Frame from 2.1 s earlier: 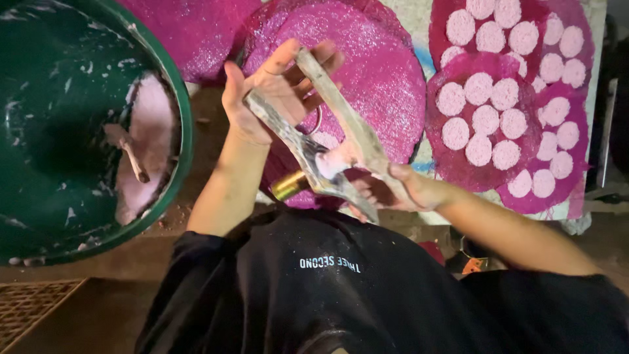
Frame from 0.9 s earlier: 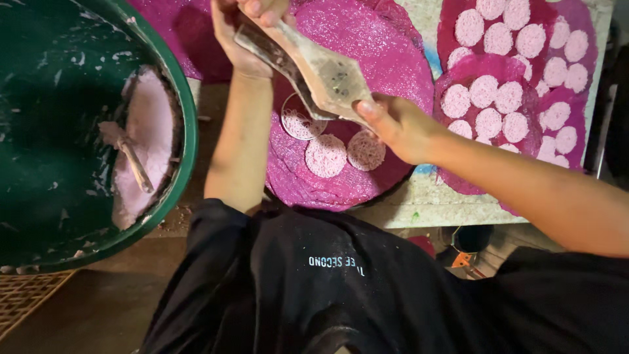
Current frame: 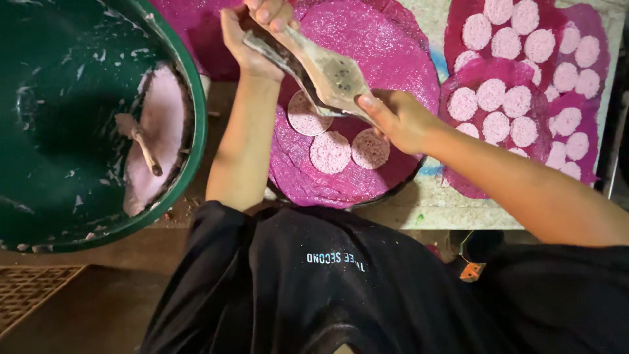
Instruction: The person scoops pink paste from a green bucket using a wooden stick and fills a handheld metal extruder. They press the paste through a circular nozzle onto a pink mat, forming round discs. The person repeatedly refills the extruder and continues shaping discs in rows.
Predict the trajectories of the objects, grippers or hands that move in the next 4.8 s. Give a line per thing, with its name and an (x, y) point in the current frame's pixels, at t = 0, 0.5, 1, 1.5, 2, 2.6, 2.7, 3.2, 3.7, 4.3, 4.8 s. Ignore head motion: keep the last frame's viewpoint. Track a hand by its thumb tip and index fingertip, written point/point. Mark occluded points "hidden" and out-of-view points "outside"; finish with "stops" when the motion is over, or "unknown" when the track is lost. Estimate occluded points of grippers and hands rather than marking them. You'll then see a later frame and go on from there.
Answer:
metal extruder barrel with brass nozzle: (313, 93) (372, 65) (415, 67) (334, 91) (312, 71) (312, 58) (312, 62) (325, 50) (335, 53) (484, 121) (471, 179)
extruder plunger with wooden handle: (334, 77) (424, 81) (462, 83) (365, 74) (326, 47) (326, 36) (326, 40) (339, 28) (359, 34) (512, 131) (503, 185)
white ring mold: (310, 113) (314, 109) (324, 59) (321, 71) (321, 71) (321, 71) (321, 71) (321, 71) (321, 71) (333, 61) (367, 26)
left hand: (234, 1)/(252, 12) (306, 136)/(307, 75) (316, 79)/(322, 26) outside outside outside outside outside outside (349, 90)/(324, 23) (425, 184)/(474, 132)
right hand: (361, 99)/(356, 110) (451, 134)/(400, 116) (479, 129)/(422, 114) (398, 97)/(375, 130) (360, 60)/(370, 100) (355, 55)/(361, 77) (356, 55)/(367, 86) (368, 40)/(381, 70) (399, 65)/(397, 81) (512, 195)/(466, 156) (469, 245)/(458, 211)

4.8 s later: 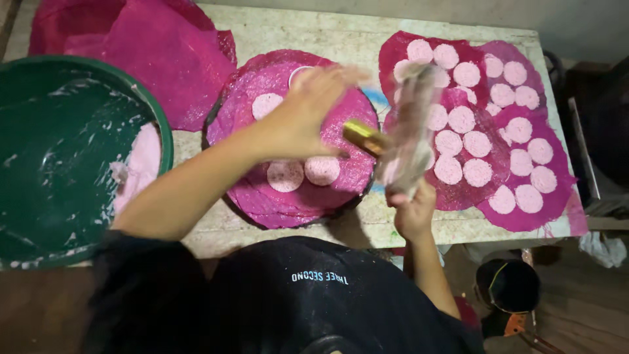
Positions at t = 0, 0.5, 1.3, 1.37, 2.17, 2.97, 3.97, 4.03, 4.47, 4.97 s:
metal extruder barrel with brass nozzle: (383, 149) (227, 330) outside outside outside (19, 208) outside outside outside outside
extruder plunger with wooden handle: (408, 148) (238, 338) outside outside outside (4, 132) outside outside outside outside
wooden stick: (120, 173) (120, 173) (120, 173) (120, 173) (91, 208) (18, 160) outside outside outside outside
left hand: (341, 155)/(352, 100) (233, 316)/(250, 285) outside/(7, 265) outside outside (32, 207)/outside outside (20, 216)/outside (13, 230)/outside outside
right hand: (394, 201)/(390, 185) (272, 324)/(267, 265) unknown

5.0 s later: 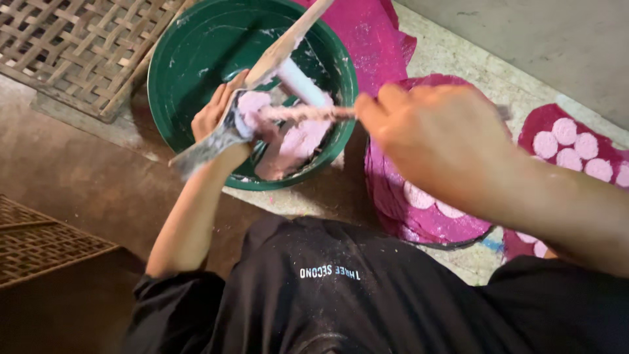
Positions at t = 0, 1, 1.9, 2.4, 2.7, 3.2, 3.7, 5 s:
metal extruder barrel with brass nozzle: (244, 120) (229, 87) (311, 130) (393, 206) (445, 202) (526, 195) (527, 183) (514, 184)
extruder plunger with wooden handle: (285, 61) (250, 13) (374, 68) (465, 233) (489, 206) (550, 224) (555, 210) (533, 210)
wooden stick: (349, 113) (300, 130) (312, 140) (318, 145) stops
round tray stacked with pink mats: (437, 162) (437, 162) (437, 162) (437, 162) (437, 162) (422, 164) (424, 159) (431, 161)
left hand: (274, 126)/(256, 77) (252, 77)/(224, 42) (320, 155)/(333, 143) (411, 225)/(415, 210) (453, 226)/(453, 217) (396, 98)/(388, 100) (372, 192)/(366, 180) (370, 159)/(380, 160)
right hand: (388, 131)/(385, 122) (325, 145)/(308, 120) (419, 108)/(400, 56) (476, 244)/(481, 224) (498, 243)/(511, 186) (495, 256)/(506, 225) (490, 235)/(495, 211) (480, 236)/(491, 212)

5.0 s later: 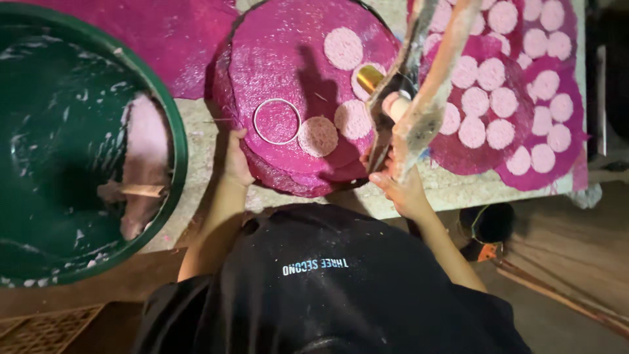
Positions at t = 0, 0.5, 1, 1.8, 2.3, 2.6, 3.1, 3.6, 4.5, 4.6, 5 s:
metal extruder barrel with brass nozzle: (388, 96) (370, 100) (299, 143) (283, 118) (274, 131) (277, 117) (280, 101) (447, 102) (356, 101) (344, 98) (333, 98)
extruder plunger with wooden handle: (418, 118) (404, 111) (332, 110) (308, 103) (296, 110) (295, 96) (317, 97) (484, 114) (376, 83) (365, 77) (348, 79)
white ring mold: (277, 121) (277, 121) (277, 121) (277, 121) (277, 121) (277, 121) (277, 121) (294, 101) (326, 98) stops
left hand: (243, 131)/(260, 121) (240, 128)/(213, 108) (209, 56)/(233, 51) (201, 50)/(217, 60) (188, 53)/(208, 62) (187, 39)/(209, 49) (217, 73)/(232, 49) (296, 130)/(275, 60) (307, 7)/(330, 16) (287, 8)/(304, 26) (271, 21)/(280, 39)
right hand: (371, 178)/(380, 138) (383, 174)/(372, 137) (367, 121)/(348, 157) (334, 111)/(350, 140) (324, 119)/(336, 150) (326, 107)/(336, 134) (349, 126)/(330, 127) (490, 155)/(435, 130) (405, 96)/(395, 135) (393, 86)/(393, 124) (374, 84)/(379, 111)

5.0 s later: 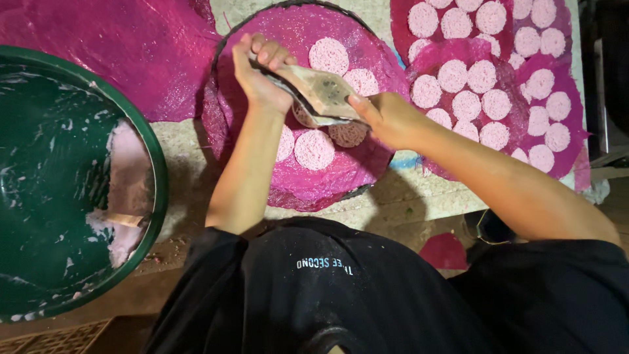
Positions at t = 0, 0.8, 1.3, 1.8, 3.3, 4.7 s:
metal extruder barrel with brass nozzle: (313, 112) (326, 86) (231, 339) outside outside outside
extruder plunger with wooden handle: (326, 91) (345, 68) outside outside outside outside
wooden stick: (118, 218) (118, 218) (118, 218) (118, 218) (64, 225) outside
left hand: (243, 34)/(254, 53) (261, 18)/(276, 25) outside/(291, 323) outside outside outside
right hand: (352, 97)/(361, 123) (376, 82)/(391, 110) outside/(316, 326) outside (59, 235)/(72, 229) outside

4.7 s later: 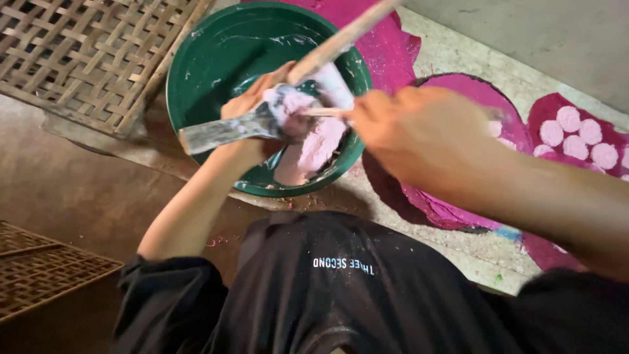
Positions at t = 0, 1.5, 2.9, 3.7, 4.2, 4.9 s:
metal extruder barrel with brass nozzle: (270, 118) (265, 96) (163, 87) (432, 232) (540, 202) (500, 155)
extruder plunger with wooden handle: (324, 64) (281, 13) (178, 30) (507, 265) (583, 197) (528, 155)
wooden stick: (339, 113) (320, 86) (342, 114) (358, 153) stops
left hand: (295, 115)/(284, 69) (273, 74)/(244, 12) (205, 88)/(195, 73) (446, 250)/(458, 230) (564, 175)/(597, 132) (489, 86)/(499, 95)
right hand: (384, 132)/(383, 121) (345, 113)/(333, 88) (370, 137)/(362, 125) (507, 261)/(513, 250) (588, 234)/(520, 241) (551, 174)/(519, 203)

